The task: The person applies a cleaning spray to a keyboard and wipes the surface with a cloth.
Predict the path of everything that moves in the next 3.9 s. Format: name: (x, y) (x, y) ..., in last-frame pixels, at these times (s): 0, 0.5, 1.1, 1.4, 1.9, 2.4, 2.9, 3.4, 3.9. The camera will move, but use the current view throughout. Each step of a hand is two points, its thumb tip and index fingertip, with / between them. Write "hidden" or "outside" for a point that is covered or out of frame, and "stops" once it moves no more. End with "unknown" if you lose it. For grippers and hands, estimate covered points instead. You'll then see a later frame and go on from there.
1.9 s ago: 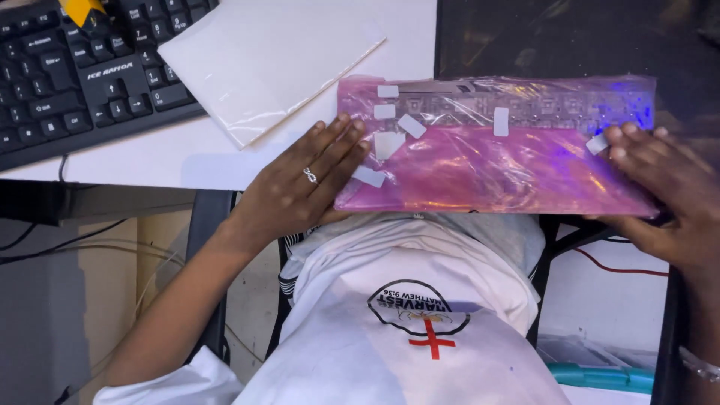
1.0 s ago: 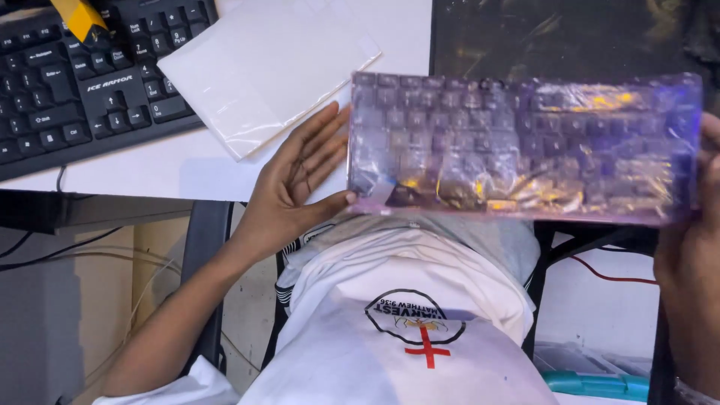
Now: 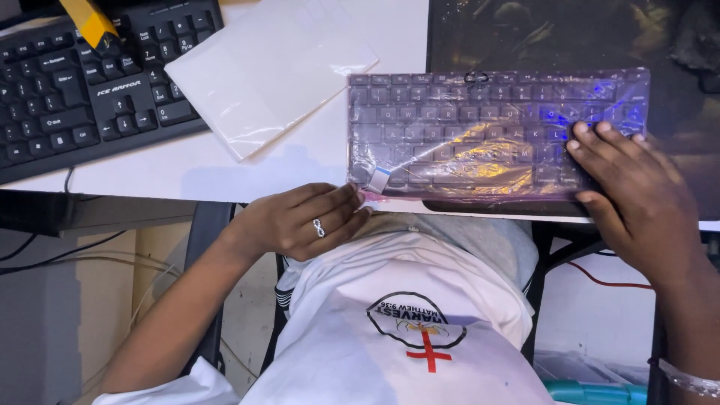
left hand: (359, 209)/(364, 210) (350, 235)/(313, 233) (348, 230)/(307, 233) (349, 230)/(306, 233) (349, 228)/(308, 230) (351, 226)/(311, 227) stops
right hand: (582, 188)/(572, 144) (615, 189)/(604, 169) (642, 179)/(621, 178) (643, 178)/(623, 178) (637, 175)/(621, 174) (631, 175)/(618, 171) stops

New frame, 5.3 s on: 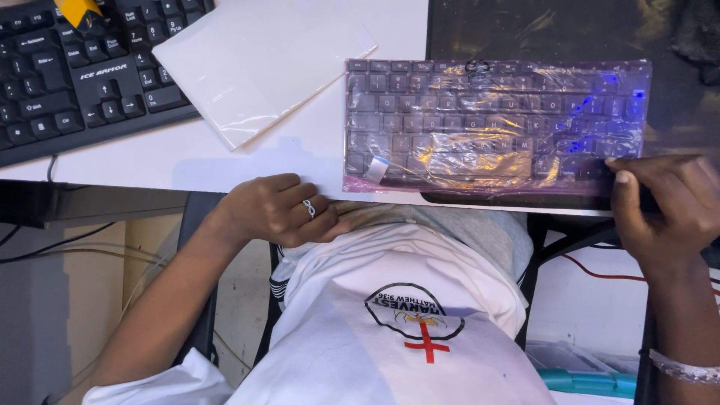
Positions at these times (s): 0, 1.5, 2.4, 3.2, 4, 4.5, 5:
left hand: (354, 221)/(312, 216) (354, 219)/(314, 213) (354, 217)/(315, 212) (354, 216)/(314, 214) (356, 217)/(333, 207) (353, 219)/(333, 208) (356, 216)/(326, 210)

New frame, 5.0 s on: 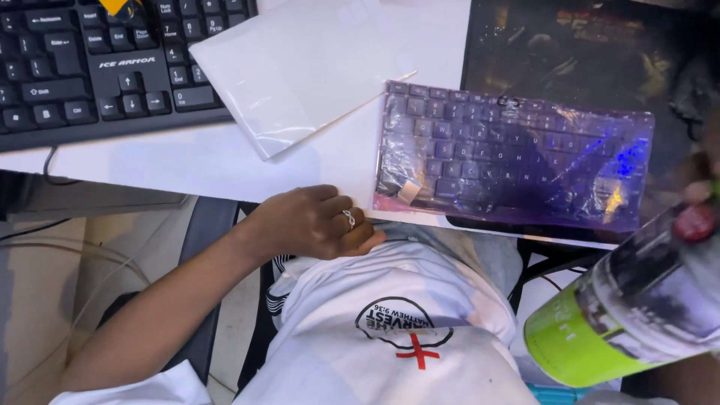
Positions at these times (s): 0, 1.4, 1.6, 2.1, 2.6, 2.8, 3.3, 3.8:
green aerosol spray can: (636, 298) (635, 326) (632, 327) (624, 322) (634, 316) (639, 321) (618, 331) (612, 324)
left hand: (383, 234)/(352, 225) (376, 224)/(346, 219) stops
right hand: outside/(709, 189) (589, 264)/(651, 211) (590, 264)/(650, 216) (585, 263)/(652, 208) (598, 253)/(666, 199) (602, 253)/(658, 204) (576, 287)/(643, 224) (571, 277)/(632, 204)

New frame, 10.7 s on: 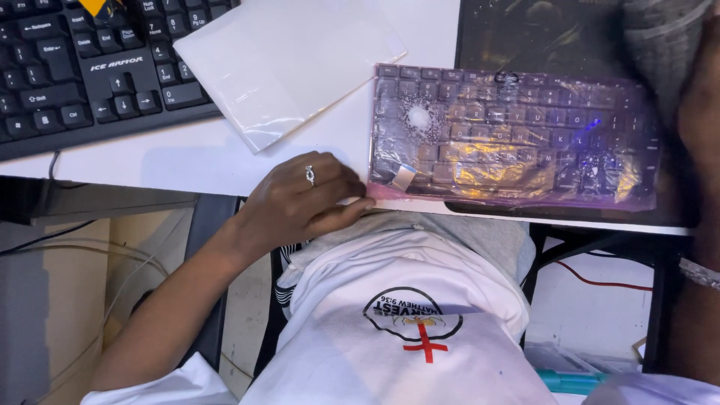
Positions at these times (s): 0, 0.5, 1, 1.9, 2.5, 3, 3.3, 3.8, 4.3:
rolled grey cloth: hidden hidden (599, 92) (558, 127) (408, 118) (653, 131) (529, 82) (434, 159) (657, 114)
left hand: (372, 204)/(356, 196) (416, 187)/(406, 58) (424, 200)/(411, 81) (426, 218)/(394, 73) (423, 213)/(386, 67) (417, 213)/(391, 75) (418, 215)/(392, 79) (417, 211)/(378, 72) (418, 212)/(386, 79)

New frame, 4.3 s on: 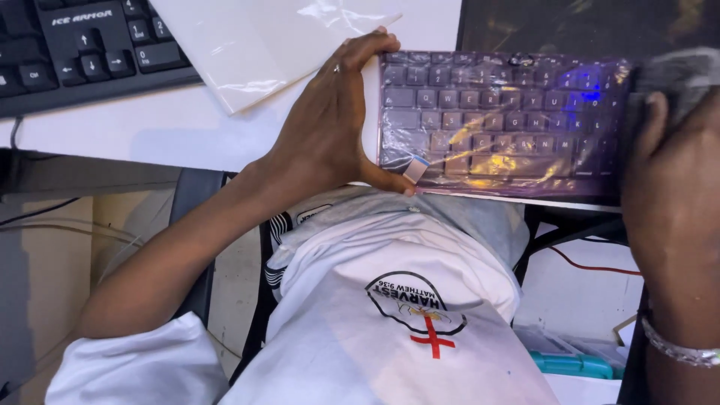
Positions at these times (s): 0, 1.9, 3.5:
rolled grey cloth: (673, 96) (660, 75) (695, 113)
left hand: (418, 195)/(389, 47) (418, 194)/(400, 50) (413, 198)/(397, 74)
right hand: (648, 91)/(683, 102) (654, 84)/(672, 80) (700, 115)/(681, 128)

